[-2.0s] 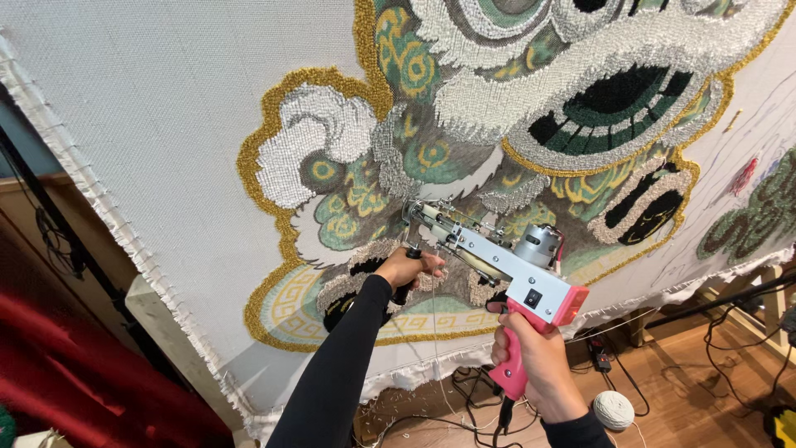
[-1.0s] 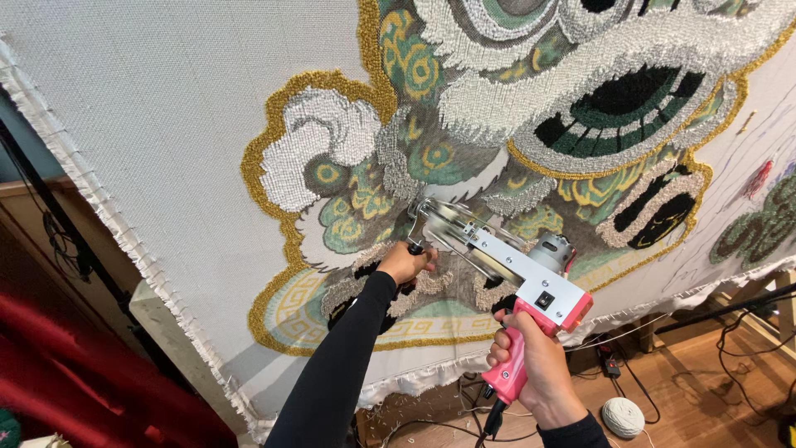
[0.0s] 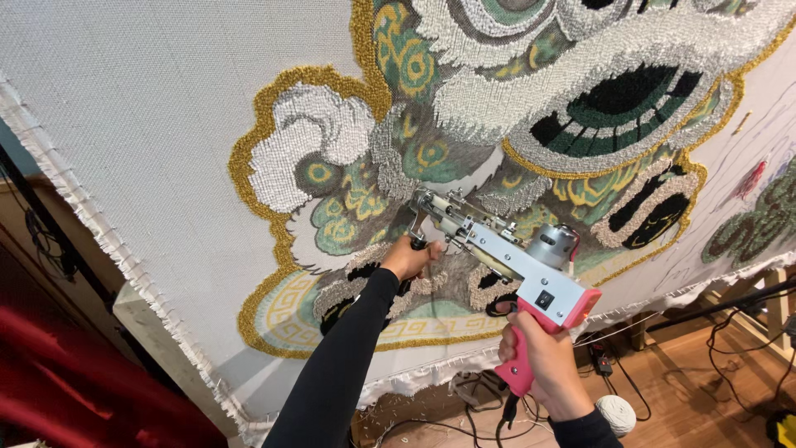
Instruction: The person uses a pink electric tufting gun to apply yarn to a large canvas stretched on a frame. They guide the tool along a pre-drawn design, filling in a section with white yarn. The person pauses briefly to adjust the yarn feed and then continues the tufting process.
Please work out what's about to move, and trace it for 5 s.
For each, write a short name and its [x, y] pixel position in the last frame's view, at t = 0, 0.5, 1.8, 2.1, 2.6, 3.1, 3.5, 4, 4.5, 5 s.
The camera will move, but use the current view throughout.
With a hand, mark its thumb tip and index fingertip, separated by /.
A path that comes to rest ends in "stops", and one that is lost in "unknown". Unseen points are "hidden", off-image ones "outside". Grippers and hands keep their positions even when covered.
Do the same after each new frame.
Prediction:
pink and silver tufting gun: [522, 265] [525, 260] [601, 300] [584, 304] [571, 298] [525, 277] [522, 278] [530, 274] [528, 275] [519, 270]
left hand: [442, 244]/[432, 257] [444, 236]/[436, 249] [500, 278]/[500, 277] [484, 288]/[487, 293] [470, 286]/[472, 292] [449, 263]/[448, 271] [439, 257]/[433, 265] [444, 253]/[437, 263] [446, 251]/[437, 261] [449, 244]/[443, 258]
right hand: [512, 315]/[502, 311] [512, 309]/[508, 308] [610, 369]/[588, 351] [590, 368]/[572, 360] [573, 357]/[546, 344] [516, 333]/[500, 322] [510, 327]/[498, 327] [520, 320]/[504, 322] [514, 325]/[505, 324] [514, 323]/[507, 319]

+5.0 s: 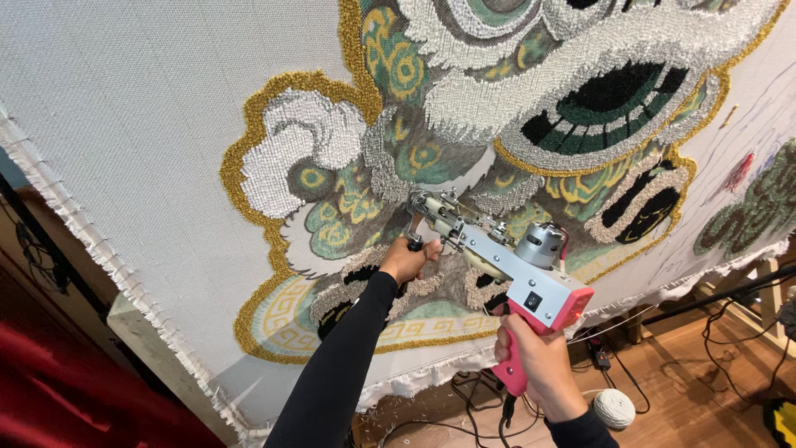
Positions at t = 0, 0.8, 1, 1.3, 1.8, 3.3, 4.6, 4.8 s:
pink and silver tufting gun: [510, 265] [525, 259] [552, 272] [588, 284] [580, 305] [518, 270] [509, 272] [508, 269]
left hand: [441, 241]/[436, 255] [446, 235]/[440, 245] [465, 248]/[460, 238] [490, 258]/[484, 264] [479, 283]/[485, 287] [436, 251]/[432, 262] [442, 244]/[446, 254] [443, 242]/[444, 249]
right hand: [506, 318]/[498, 314] [517, 314]/[508, 306] [546, 330]/[532, 317] [594, 352]/[570, 333] [586, 366]/[574, 362] [509, 315]/[494, 316] [507, 323]/[501, 318] [507, 320]/[503, 317]

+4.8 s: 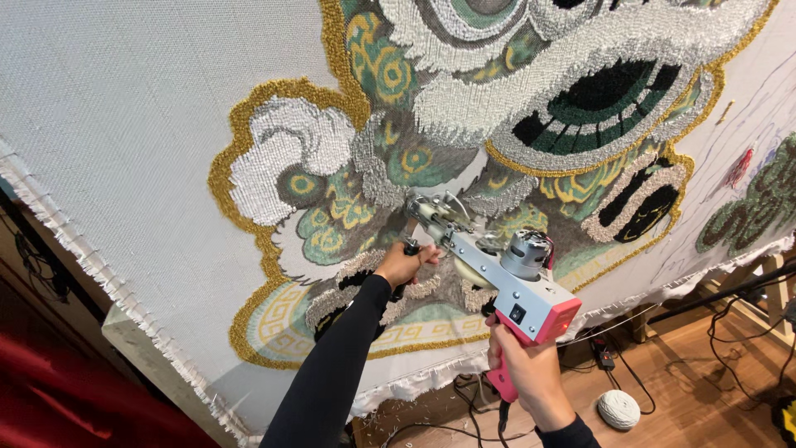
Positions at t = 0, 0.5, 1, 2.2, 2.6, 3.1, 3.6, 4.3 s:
pink and silver tufting gun: [499, 274] [501, 267] [571, 277] [574, 300] [554, 284] [520, 269] [499, 269] [496, 271]
left hand: [434, 247]/[436, 254] [435, 237]/[437, 244] [475, 258]/[470, 255] [472, 287]/[476, 290] [463, 273]/[464, 277] [443, 257]/[441, 260] [429, 247]/[424, 260] [429, 241]/[423, 256]
right hand: [497, 327]/[493, 324] [503, 318]/[498, 315] [579, 339]/[561, 325] [580, 361]/[555, 351] [556, 340]/[531, 329] [517, 326]/[502, 316] [495, 322]/[489, 318] [498, 321]/[494, 317]

